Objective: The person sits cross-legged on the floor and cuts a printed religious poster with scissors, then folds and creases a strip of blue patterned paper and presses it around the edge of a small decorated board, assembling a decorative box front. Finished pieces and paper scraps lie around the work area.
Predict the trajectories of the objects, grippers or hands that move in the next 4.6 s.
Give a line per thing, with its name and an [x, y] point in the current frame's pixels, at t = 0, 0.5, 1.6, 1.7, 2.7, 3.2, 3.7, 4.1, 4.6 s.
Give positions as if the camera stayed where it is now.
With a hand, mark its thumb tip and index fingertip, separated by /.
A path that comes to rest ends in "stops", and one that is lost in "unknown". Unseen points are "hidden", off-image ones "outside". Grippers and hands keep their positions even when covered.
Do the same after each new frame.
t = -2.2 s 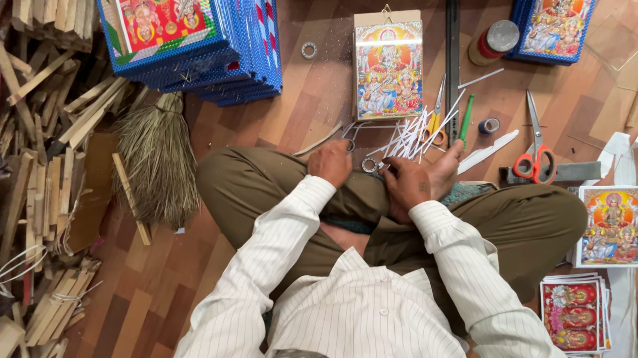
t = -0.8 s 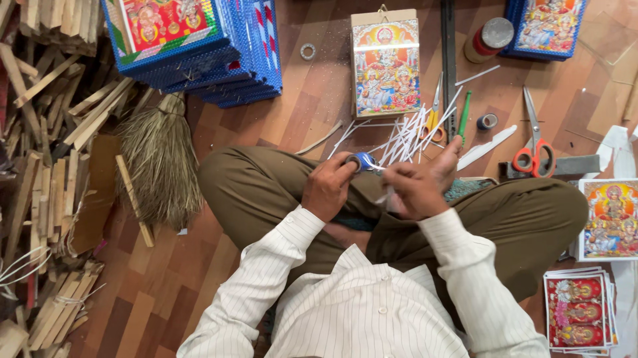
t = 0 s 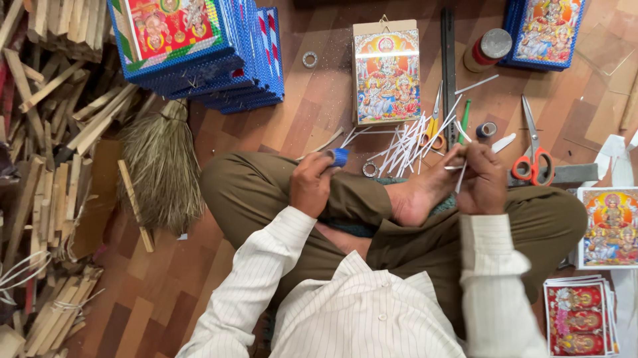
blue patterned tape roll: [337, 157] [366, 156] [357, 143] [351, 141] [343, 129] [343, 129] [344, 128] [345, 128] [348, 133]
left hand: [335, 165]/[333, 156] [354, 167]/[358, 157] [373, 144]/[361, 140] [369, 142]/[356, 140] [362, 128]/[355, 124] [362, 127]/[356, 125] [363, 127]/[357, 124] stops
right hand: [467, 146]/[455, 148] [411, 163]/[418, 137] [406, 138]/[410, 137] [413, 134]/[416, 133] [424, 130]/[424, 131] [424, 128]/[424, 131] [424, 127]/[425, 130] [424, 124]/[423, 129] [423, 123]/[431, 123]

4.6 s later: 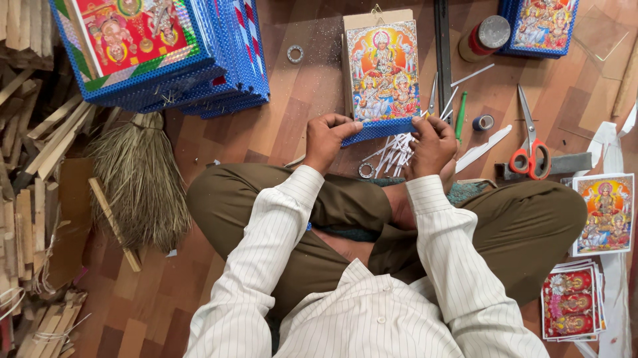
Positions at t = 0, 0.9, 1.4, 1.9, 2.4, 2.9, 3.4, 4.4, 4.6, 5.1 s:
deity picture board: [384, 72] [384, 74] [383, 74] [384, 73] [382, 75] [385, 76] [411, 103] [433, 204] [434, 206] [427, 216]
blue patterned tape roll: [341, 133] [343, 127] hidden hidden hidden [361, 133] [405, 171] [464, 208] [477, 217] [469, 233]
left hand: [358, 124]/[354, 126] [359, 124]/[351, 121] [379, 128]/[367, 109] [382, 128]/[372, 99] [360, 128]/[368, 99] [364, 106]/[355, 98] [392, 140]/[385, 133] [412, 190]/[411, 188] [404, 191]/[404, 192] [400, 199]/[400, 204]
right hand: [419, 119]/[427, 118] [407, 137]/[406, 119] [396, 121]/[413, 94] [393, 126]/[409, 97] [415, 125]/[409, 94] [416, 110]/[420, 93] [422, 139]/[427, 118] [448, 210]/[439, 194] [459, 207]/[452, 199] [452, 212]/[452, 215]

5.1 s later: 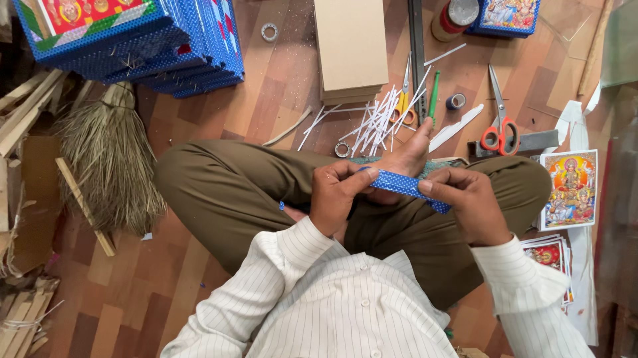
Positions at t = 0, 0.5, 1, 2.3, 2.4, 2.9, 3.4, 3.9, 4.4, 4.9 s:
deity picture board: [396, 186] [396, 181] [386, 174] [401, 174] [401, 174] [400, 180] [389, 172] [360, 78] [354, 75] [358, 72]
blue patterned tape roll: [439, 204] [444, 189] hidden [440, 181] [440, 179] [443, 175] [418, 147] [397, 124] [379, 122] [292, 118]
left hand: [372, 172]/[372, 178] [373, 170]/[373, 175] [375, 167]/[369, 148] [424, 190]/[422, 179] [427, 185]/[425, 175] [365, 170]/[365, 159] [371, 154]/[369, 142] [390, 168]/[390, 137] [385, 139]/[377, 134] [307, 117]/[296, 115]
right hand: [422, 184]/[423, 188] [408, 204]/[393, 182] [408, 180]/[400, 167] [436, 178]/[432, 165] [437, 178]/[439, 164] [436, 174]/[450, 154] [423, 170]/[415, 160] [402, 88]/[395, 85] [388, 87]/[385, 88] [391, 80]/[388, 83]

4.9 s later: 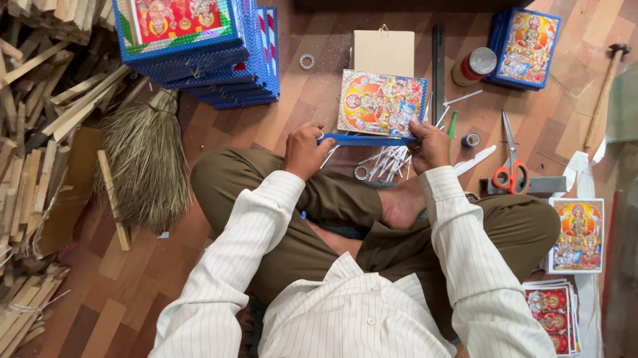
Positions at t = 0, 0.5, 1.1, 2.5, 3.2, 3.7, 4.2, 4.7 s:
deity picture board: [383, 104] [382, 105] [382, 105] [380, 108] [409, 140] [401, 202] [418, 209] [409, 213]
blue patterned tape roll: [318, 138] [326, 138] [323, 134] [331, 151] [432, 194] [435, 208] [438, 220] [441, 233]
left hand: [332, 139]/[322, 136] [338, 140]/[332, 129] [339, 132]/[334, 129] [338, 138]/[338, 142] [385, 169]/[368, 127] [379, 198]/[368, 174] [407, 205]/[397, 200] [405, 211]/[394, 203]
right hand: [412, 115]/[409, 117] [414, 148]/[422, 131] [414, 139]/[420, 133] [351, 136]/[369, 133] [429, 191]/[428, 177] [435, 212]/[425, 194] [433, 227]/[432, 209] [426, 213]/[429, 219]

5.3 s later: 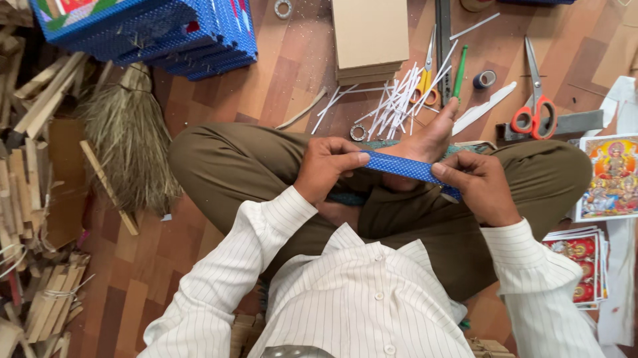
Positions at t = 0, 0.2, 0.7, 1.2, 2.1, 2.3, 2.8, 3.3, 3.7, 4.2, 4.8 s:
deity picture board: [397, 167] [397, 168] [400, 171] [403, 174] [405, 170] [402, 172] [397, 174] [398, 175] [403, 173] [396, 161] [375, 45]
blue patterned tape roll: [451, 192] [451, 192] [450, 177] [457, 180] [464, 174] [457, 179] [449, 183] [453, 180] [454, 174] [424, 145] [388, 110]
left hand: [364, 155]/[363, 156] [362, 156]/[362, 159] [368, 159]/[365, 165] [365, 162]/[364, 167] [374, 177]/[389, 153] [397, 186]/[416, 165] [435, 187]/[439, 183] [440, 186]/[436, 188] [366, 175]/[364, 166] [357, 145]/[357, 134] [388, 138]/[391, 118]
right hand: [437, 169]/[438, 176] [438, 168]/[439, 174] [443, 172]/[456, 149] [395, 195]/[382, 175] [410, 176]/[417, 150] [473, 172]/[477, 160] [463, 181]/[473, 173] [461, 182]/[462, 169] [454, 175]/[480, 159] [439, 164]/[440, 152] [402, 73]/[398, 77]

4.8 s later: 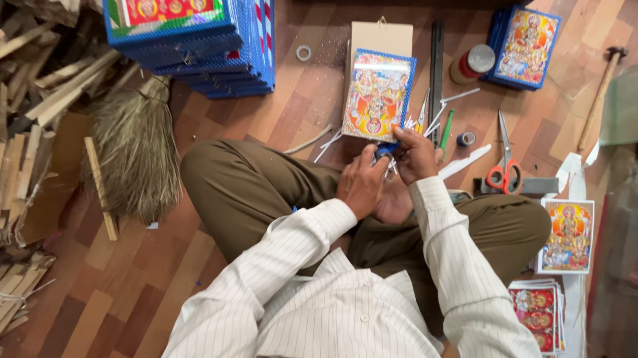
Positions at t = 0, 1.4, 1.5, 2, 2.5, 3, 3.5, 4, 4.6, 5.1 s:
deity picture board: [379, 96] [378, 93] [378, 95] [377, 93] [379, 93] [379, 93] [379, 93] [377, 94] [377, 98] [412, 119]
blue patterned tape roll: [385, 152] [366, 159] [362, 159] [325, 142] [327, 136] [325, 134] [325, 133] [324, 133] [340, 152] [427, 175]
left hand: [383, 176]/[387, 159] [366, 175]/[359, 170] [368, 173]/[362, 166] [338, 150]/[326, 150] [343, 139]/[337, 129] [343, 133]/[339, 130] [342, 132]/[338, 129] [342, 132]/[339, 132] [347, 140]/[348, 140] [385, 148]/[380, 104]
right hand: [399, 123]/[395, 126] [396, 126]/[392, 124] [395, 125]/[392, 123] [393, 123]/[390, 123] [402, 144]/[407, 127] [396, 141]/[400, 135] [396, 140]/[401, 135] [398, 138]/[405, 130] [357, 135]/[361, 129] [431, 166]/[432, 152]

